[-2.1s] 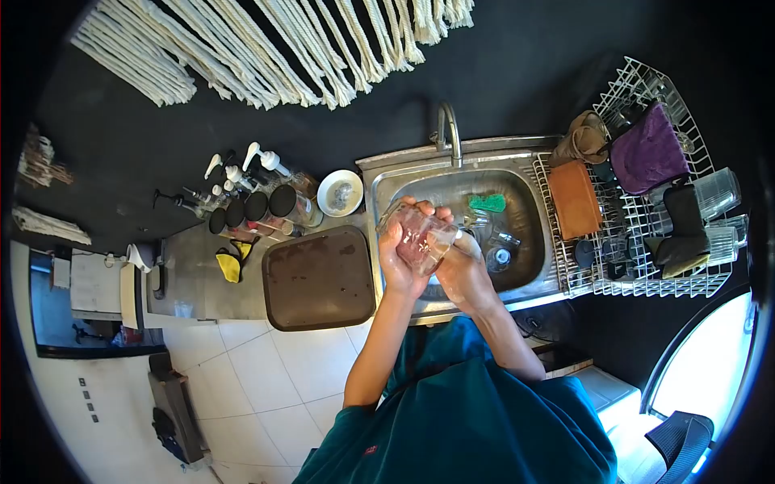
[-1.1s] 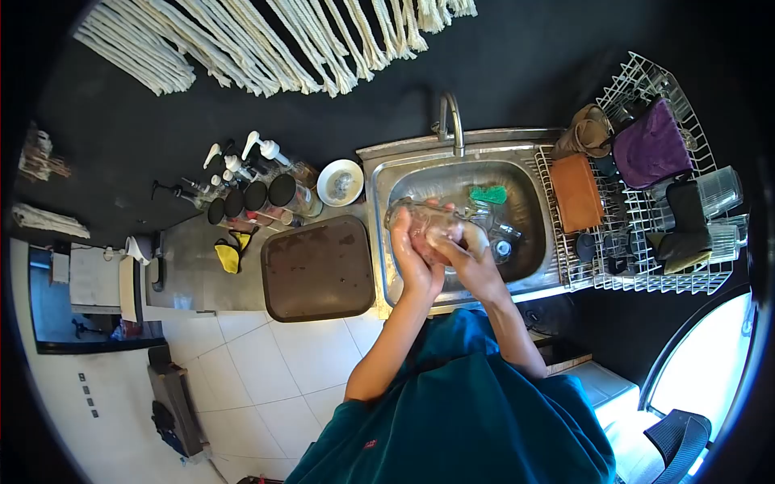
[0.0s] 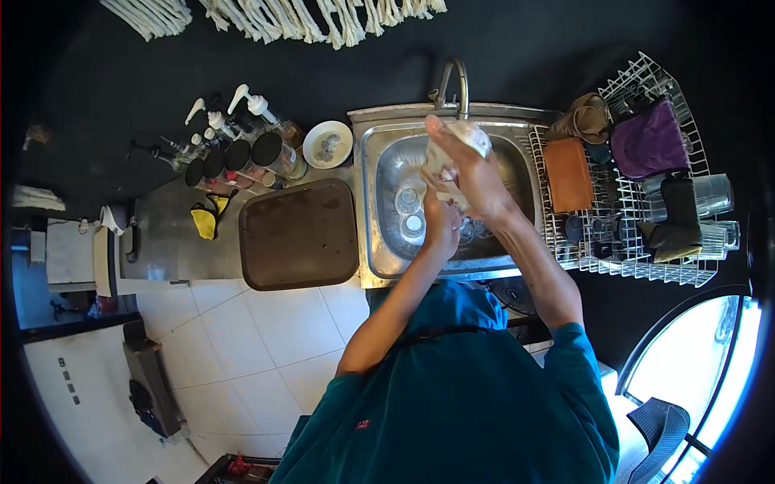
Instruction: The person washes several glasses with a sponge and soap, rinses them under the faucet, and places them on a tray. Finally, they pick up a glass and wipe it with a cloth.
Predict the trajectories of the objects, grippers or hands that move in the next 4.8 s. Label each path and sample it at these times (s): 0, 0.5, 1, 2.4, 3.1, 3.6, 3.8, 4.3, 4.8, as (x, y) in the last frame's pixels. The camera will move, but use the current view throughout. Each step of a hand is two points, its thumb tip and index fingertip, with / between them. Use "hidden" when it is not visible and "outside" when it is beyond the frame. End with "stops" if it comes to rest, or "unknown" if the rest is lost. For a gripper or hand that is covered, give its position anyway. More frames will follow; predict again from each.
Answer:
clear drinking glass: (443, 177) (450, 199) (408, 180) (431, 192) (426, 209) (426, 215) (425, 214) (423, 208) (438, 186)
pink soapy dishcloth: (453, 157) (464, 159) (454, 165) (434, 205) (436, 214) (431, 218) (436, 214) (438, 204) (499, 210)
left hand: (434, 178)/(449, 169) (423, 172)/(450, 165) (379, 159)/(402, 150) (420, 176)/(433, 155) (436, 220)/(422, 189) (438, 242)/(432, 196) (435, 241)/(429, 195) (429, 231)/(418, 191) (446, 198)/(432, 176)
right hand: (432, 122)/(434, 147) (442, 143)/(442, 159) (458, 191)/(454, 154) (437, 222)/(431, 207) (466, 204)/(438, 195) (439, 222)/(428, 203) (431, 229)/(419, 204) (421, 210)/(417, 197) (523, 195)/(509, 212)

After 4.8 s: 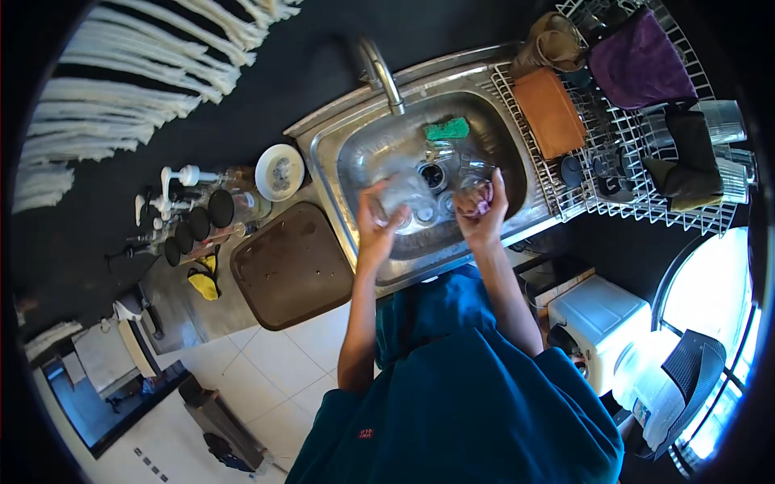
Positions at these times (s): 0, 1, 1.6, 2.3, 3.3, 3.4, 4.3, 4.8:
clear drinking glass: (397, 197) (382, 163) stops
clear drinking glass: (446, 155) (446, 155) (403, 141) (383, 130) (362, 210) (349, 215) (362, 241) (362, 282)
pink soapy dishcloth: (477, 200) (510, 222) (496, 218) (466, 215) (400, 224) (405, 215) (396, 243) (387, 257)
left hand: (411, 208)/(388, 186) (442, 165)/(436, 135) (395, 138)/(402, 147) (399, 138)/(360, 114) (337, 216)/(355, 192) (318, 222)/(338, 196) (366, 259)/(348, 186) (325, 259)/(325, 239)
right hand: (500, 173)/(489, 200) (525, 205)/(516, 210) (511, 199)/(502, 205) (480, 193)/(471, 201) (391, 241)/(380, 222) (409, 234)/(401, 210) (389, 239)/(378, 231) (382, 269)/(373, 249)

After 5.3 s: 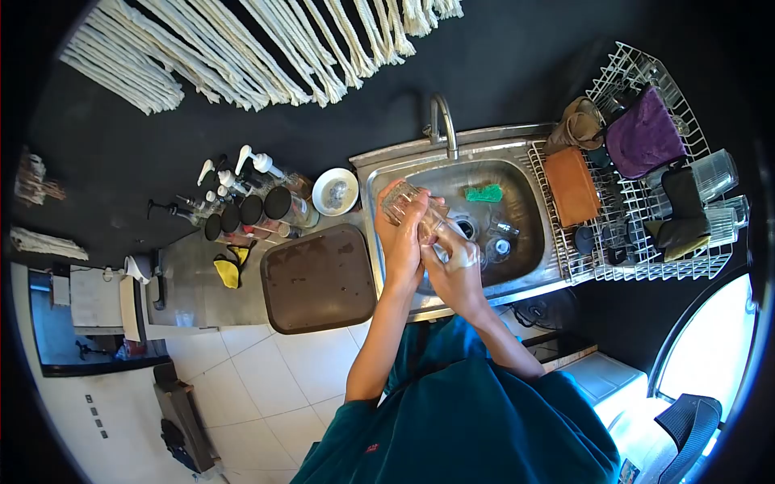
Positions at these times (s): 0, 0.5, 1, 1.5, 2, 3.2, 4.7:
clear drinking glass: (415, 212) (422, 214) (432, 209) (433, 221) (424, 234) (439, 237) (438, 233)
pink soapy dishcloth: (434, 232) (434, 227) (439, 219) (445, 230) (433, 239) (479, 210) (461, 216)
left hand: (420, 196)/(405, 180) (424, 201)/(413, 179) (421, 216)/(423, 184) (444, 235)/(427, 197) (391, 210)/(405, 204) (407, 232)/(434, 217) (404, 231)/(431, 212)
right hand: (428, 241)/(428, 227) (433, 247)/(433, 232) (442, 243)/(439, 221) (458, 221)/(444, 220) (443, 230)/(437, 222) (473, 209)/(476, 198) (466, 215)/(483, 173)

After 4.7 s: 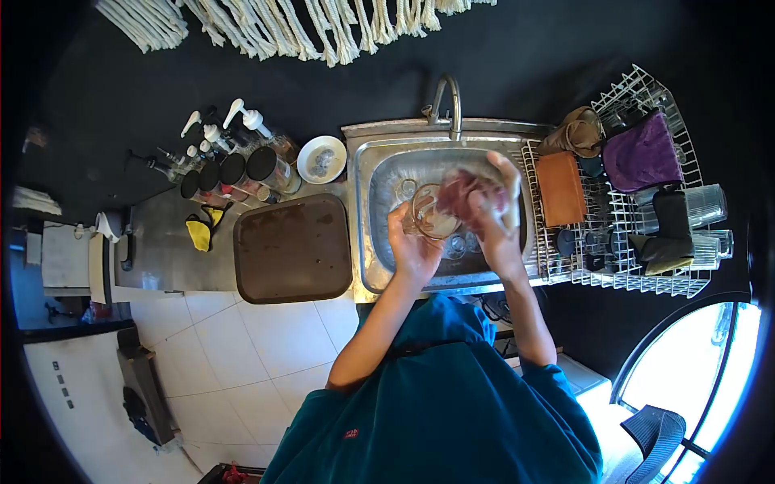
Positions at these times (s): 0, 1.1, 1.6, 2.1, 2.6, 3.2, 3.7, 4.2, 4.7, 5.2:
clear drinking glass: (434, 212) (416, 200) (418, 214) (429, 219) (413, 206) (440, 228) (447, 233) (440, 229) (437, 225) (431, 208)
pink soapy dishcloth: (467, 196) (436, 220) (428, 235) (444, 243) (487, 224) (459, 221) (463, 207) (458, 221) (470, 201) (450, 243)
left hand: (399, 205)/(429, 189) (425, 190)/(405, 167) (415, 217)/(419, 172) (448, 234)/(429, 187) (377, 192)/(415, 183) (419, 205)/(449, 210) (424, 204)/(458, 200) (462, 246)/(453, 206) (462, 231)/(449, 207) (406, 190)/(418, 186)
right hand: (473, 195)/(495, 157) (431, 233)/(428, 214) (474, 211)/(432, 199) (448, 220)/(438, 205) (478, 216)/(483, 203) (420, 221)/(433, 225) (449, 222)/(456, 191) (444, 236)/(443, 212) (460, 210)/(446, 189) (433, 241)/(453, 222)

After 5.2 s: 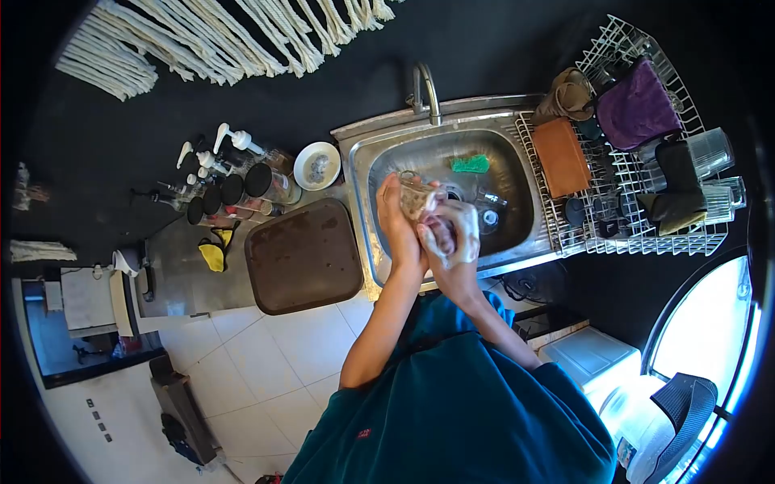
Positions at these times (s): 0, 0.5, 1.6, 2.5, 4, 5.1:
clear drinking glass: (418, 197) (410, 209) (417, 231) (392, 236) (444, 234) (434, 173)
pink soapy dishcloth: (440, 230) (422, 234) (443, 235) (416, 236) (458, 226) (475, 186)
left hand: (388, 184)/(402, 178) (399, 203)/(391, 173) (420, 213)/(417, 207) (357, 221)/(376, 206) (444, 247)/(437, 216) (413, 235)/(398, 221)
right hand: (422, 230)/(439, 208) (424, 227)/(417, 211) (439, 250)/(441, 226) (406, 244)/(406, 230) (441, 244)/(448, 212) (461, 175)/(469, 164)

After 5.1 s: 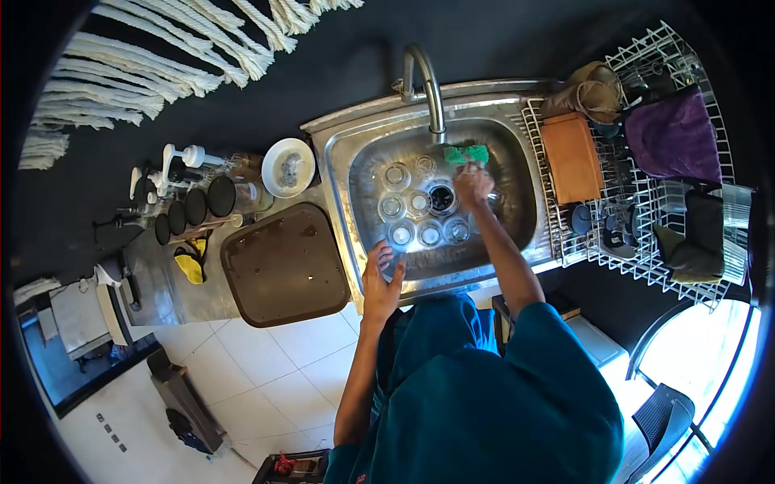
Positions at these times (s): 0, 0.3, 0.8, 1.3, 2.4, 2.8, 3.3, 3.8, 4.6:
clear drinking glass: (490, 194) (495, 192) (467, 215) (389, 228) (403, 252) (427, 288) (422, 316) (397, 358) (401, 316)
pink soapy dishcloth: (472, 184) (508, 189) (501, 214) (495, 236) (432, 274) (436, 277) (426, 276) (402, 316) (422, 308)
left hand: (404, 262)/(386, 243) (416, 267)/(404, 247) (424, 233)/(435, 227) (410, 219)/(378, 197) (372, 240)/(406, 211) (424, 275)/(385, 214) (410, 312)/(410, 209) (366, 342)/(378, 268) (338, 291)/(359, 256)
right hand: (457, 171)/(466, 158) (494, 181)/(501, 177) (484, 215)/(485, 195) (476, 236)/(487, 209) (435, 294)/(433, 275) (425, 294)/(422, 277) (422, 288)/(414, 261) (420, 318)/(402, 300) (391, 338)/(393, 298)

